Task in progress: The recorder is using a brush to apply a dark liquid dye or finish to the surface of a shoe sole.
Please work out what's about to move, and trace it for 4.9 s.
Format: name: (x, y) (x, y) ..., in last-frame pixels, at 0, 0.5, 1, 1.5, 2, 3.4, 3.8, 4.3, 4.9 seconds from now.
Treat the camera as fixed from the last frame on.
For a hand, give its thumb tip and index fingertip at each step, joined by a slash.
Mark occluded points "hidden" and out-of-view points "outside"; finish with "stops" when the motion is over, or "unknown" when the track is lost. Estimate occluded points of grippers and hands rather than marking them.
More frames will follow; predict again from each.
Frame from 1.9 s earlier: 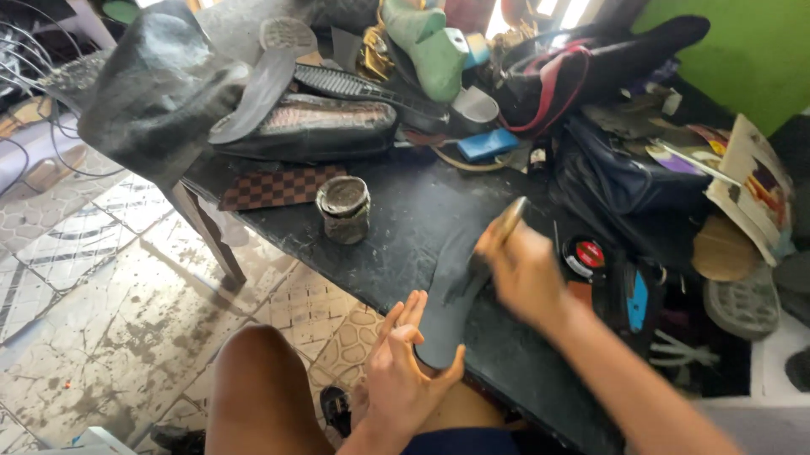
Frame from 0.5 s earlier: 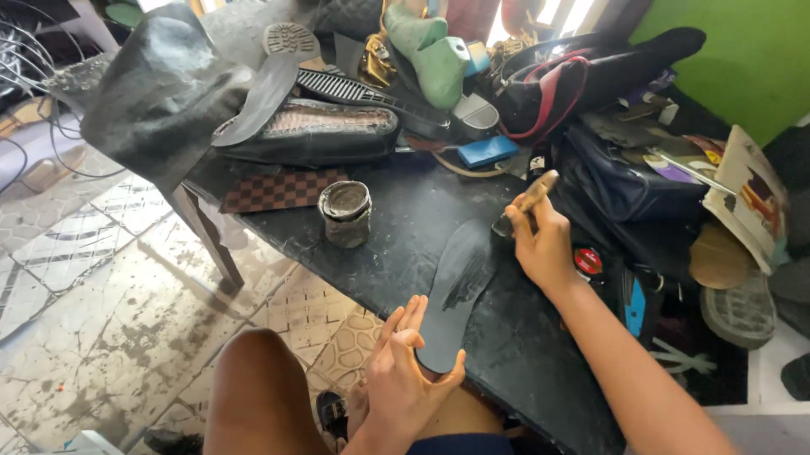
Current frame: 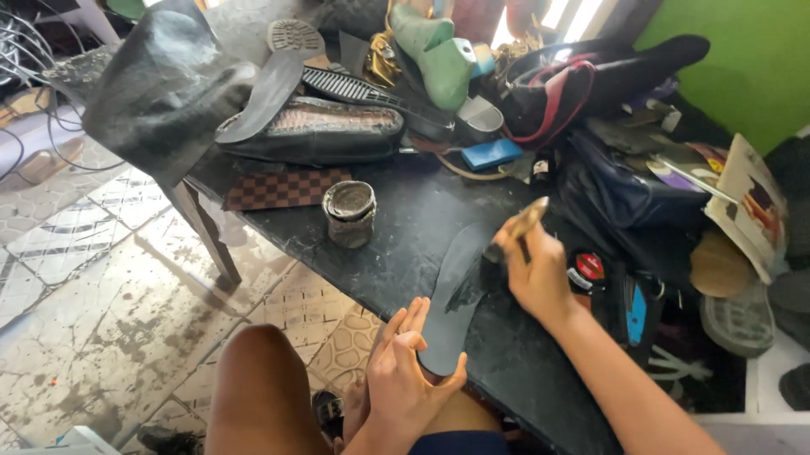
wooden-handled brush: (515, 231) (528, 207) (489, 276) (511, 238) (494, 231) (392, 116) (350, 165) (385, 126) (408, 85)
left hand: (460, 349)/(421, 344) (459, 351)/(422, 346) (461, 351)/(424, 346) (460, 350)/(422, 343) (461, 349)/(424, 344) (320, 168)/(315, 174) (304, 158)/(304, 170) (308, 162)/(306, 172) (316, 171)/(310, 185)
right hand: (507, 223)/(512, 217) (510, 219)/(515, 217) (489, 267)/(494, 263) (489, 254)/(494, 249) (475, 247)/(479, 245) (396, 96)/(406, 88) (339, 176)/(351, 164) (385, 104)/(397, 106) (435, 78)/(420, 86)

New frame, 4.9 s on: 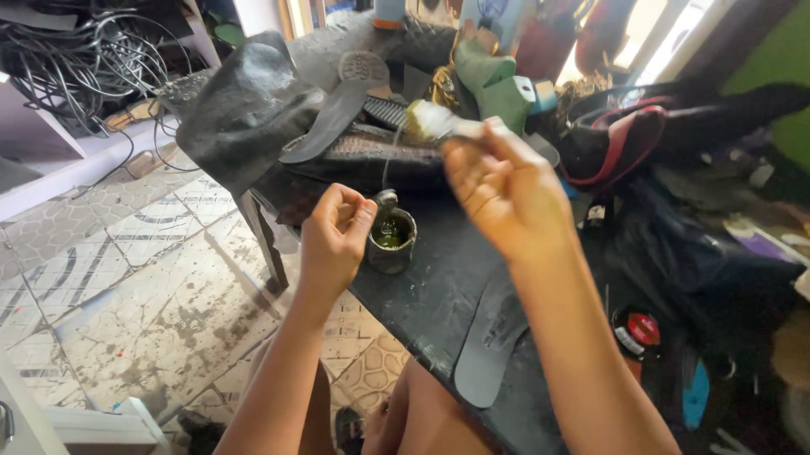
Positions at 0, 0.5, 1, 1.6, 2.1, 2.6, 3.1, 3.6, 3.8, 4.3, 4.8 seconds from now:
wooden-handled brush: (466, 129) (703, 92) (543, 362) (506, 365) (531, 324) (491, 374) (518, 299) (504, 293) (482, 326) (542, 315) (495, 390)
dark grey shoe sole: (494, 332) (494, 332) (494, 332) (506, 330) (495, 336) (505, 329) (490, 341) (484, 349) (503, 327) (494, 349) (505, 341)
left hand: (369, 200)/(362, 211) (387, 315)/(366, 275) (501, 426)/(445, 356) (488, 421)/(450, 367) (491, 425)/(450, 368) (489, 423)/(449, 374) (490, 422)/(444, 390) (488, 419)/(444, 390) (490, 421)/(446, 392) (488, 421)/(442, 391) (480, 420)/(443, 390)
right hand: (493, 125)/(477, 131) (776, 94)/(756, 121) (555, 349)/(550, 345) (492, 363)/(499, 355) (504, 344)/(511, 338) (486, 361)/(493, 355) (493, 322)/(501, 317) (481, 313)/(489, 308) (478, 328)/(485, 322) (510, 337)/(516, 331) (487, 383)/(492, 375)

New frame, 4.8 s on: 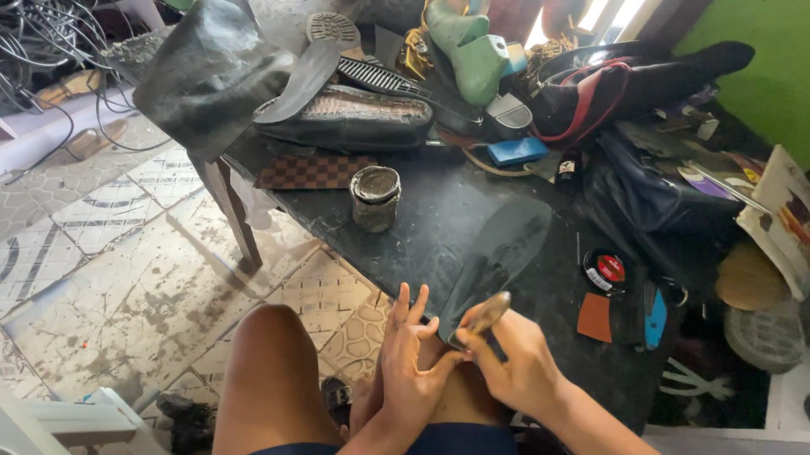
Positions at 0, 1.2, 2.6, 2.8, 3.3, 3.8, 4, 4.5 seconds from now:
wooden-handled brush: (481, 320) (529, 240) (527, 315) (547, 314) (526, 319) (536, 331) (538, 334) (544, 329)
dark grey shoe sole: (491, 267) (483, 275) (486, 293) stops
left hand: (467, 354)/(432, 328) (470, 352)/(434, 331) (459, 343)/(419, 299) (438, 300)/(406, 228) (457, 328)/(452, 231) (479, 295)/(501, 199) (419, 325)/(486, 233) (372, 251)/(344, 193)
right hand: (474, 314)/(478, 307) (509, 255)/(516, 251) (509, 326)/(513, 318) (527, 321)/(532, 315) (514, 330)/(516, 325) (519, 345)/(523, 335) (523, 347)/(527, 337) (527, 342)/(527, 334)

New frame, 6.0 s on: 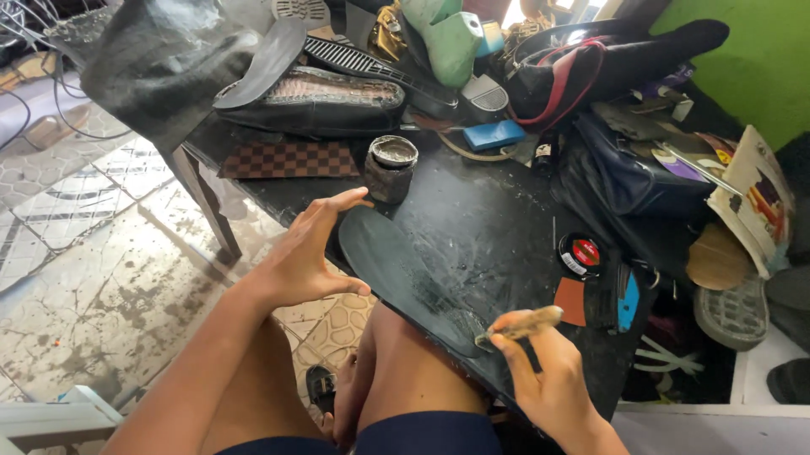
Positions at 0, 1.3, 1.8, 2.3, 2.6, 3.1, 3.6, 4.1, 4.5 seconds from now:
wooden-handled brush: (518, 327) (521, 317) (524, 329) (521, 332) (455, 309) (471, 324) (508, 339) (519, 347) (423, 297)
left hand: (370, 296)/(363, 191) (366, 307)/(357, 224) (369, 309)/(354, 225) stops
right hand: (499, 334)/(500, 326) (504, 327)/(505, 316) (498, 329)/(508, 327) (495, 330)/(506, 330) (438, 309)/(449, 316) (445, 319)/(457, 324) (477, 328)/(486, 337) (488, 332)/(495, 343) (407, 292)/(418, 303)

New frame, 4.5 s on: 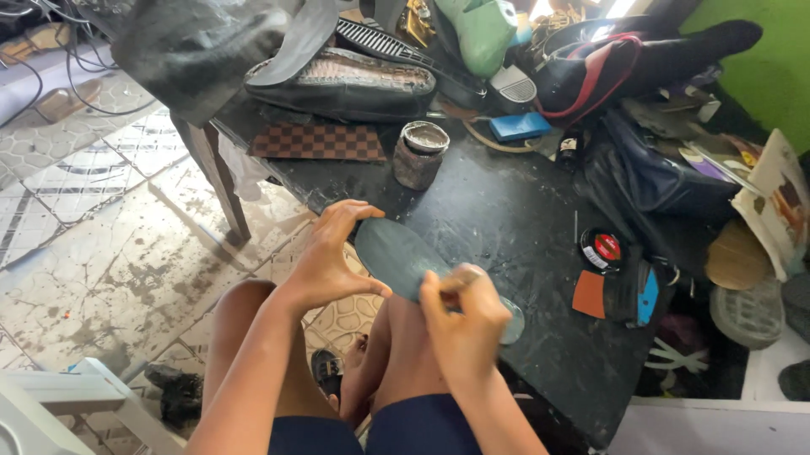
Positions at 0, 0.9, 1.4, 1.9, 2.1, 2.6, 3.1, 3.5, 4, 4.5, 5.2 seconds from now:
wooden-handled brush: (452, 283) (551, 272) (523, 262) (559, 271) (564, 279) (553, 295) (523, 291) (658, 287) (520, 285) (547, 262) (498, 268)
dark grey shoe sole: (424, 272) (442, 278) (445, 277) (448, 275) (447, 275) (441, 278) (441, 277) (466, 289) (460, 286) (467, 284) (458, 281)
left hand: (392, 293)/(377, 212) (401, 303)/(384, 221) (405, 300)/(388, 221) (406, 298)/(391, 220) (406, 298)/(389, 219) (400, 297)/(381, 217) (408, 304)/(382, 225) (444, 325)/(390, 255) (452, 326)/(392, 263) (458, 324)/(398, 266) (459, 326)/(403, 271)
right hand: (435, 277)/(447, 288) (526, 275)/(533, 260) (508, 280)/(509, 266) (540, 287)/(543, 274) (544, 292)/(547, 279) (530, 307)/(547, 295) (501, 283)/(516, 286) (630, 276)/(640, 275) (512, 276)/(522, 278) (531, 255)/(542, 256) (491, 261)/(490, 261)

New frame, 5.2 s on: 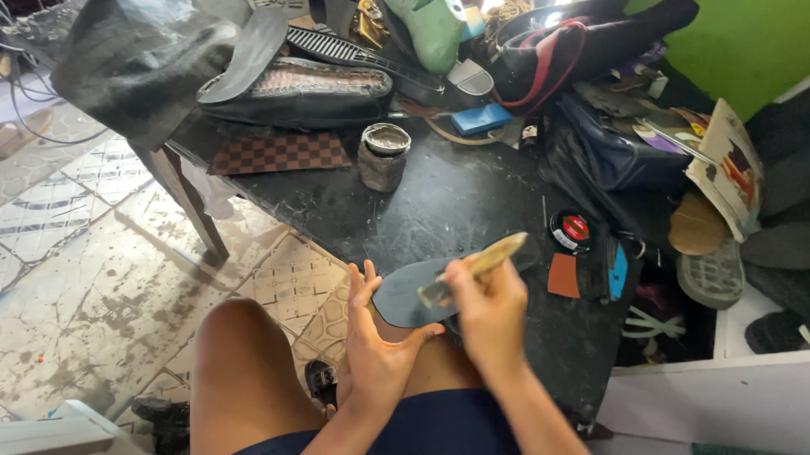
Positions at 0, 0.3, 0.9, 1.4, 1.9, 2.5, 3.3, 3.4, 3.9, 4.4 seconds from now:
wooden-handled brush: (475, 268) (565, 238) (550, 256) (549, 225) (512, 225) (528, 218) (543, 245) (510, 260) (499, 293) (491, 294)
dark grey shoe sole: (437, 284) (452, 281) (451, 283) (458, 284) (454, 287) (458, 285) (464, 285) (460, 284) (463, 283) (464, 276)
right hand: (466, 261)/(466, 262) (541, 234)/(553, 232) (533, 250)/(539, 251) (527, 220)/(536, 223) (499, 217)/(497, 227) (516, 214)/(515, 216) (527, 241)/(545, 243) (497, 256)/(514, 258) (497, 279)/(502, 279) (494, 284)/(499, 283)

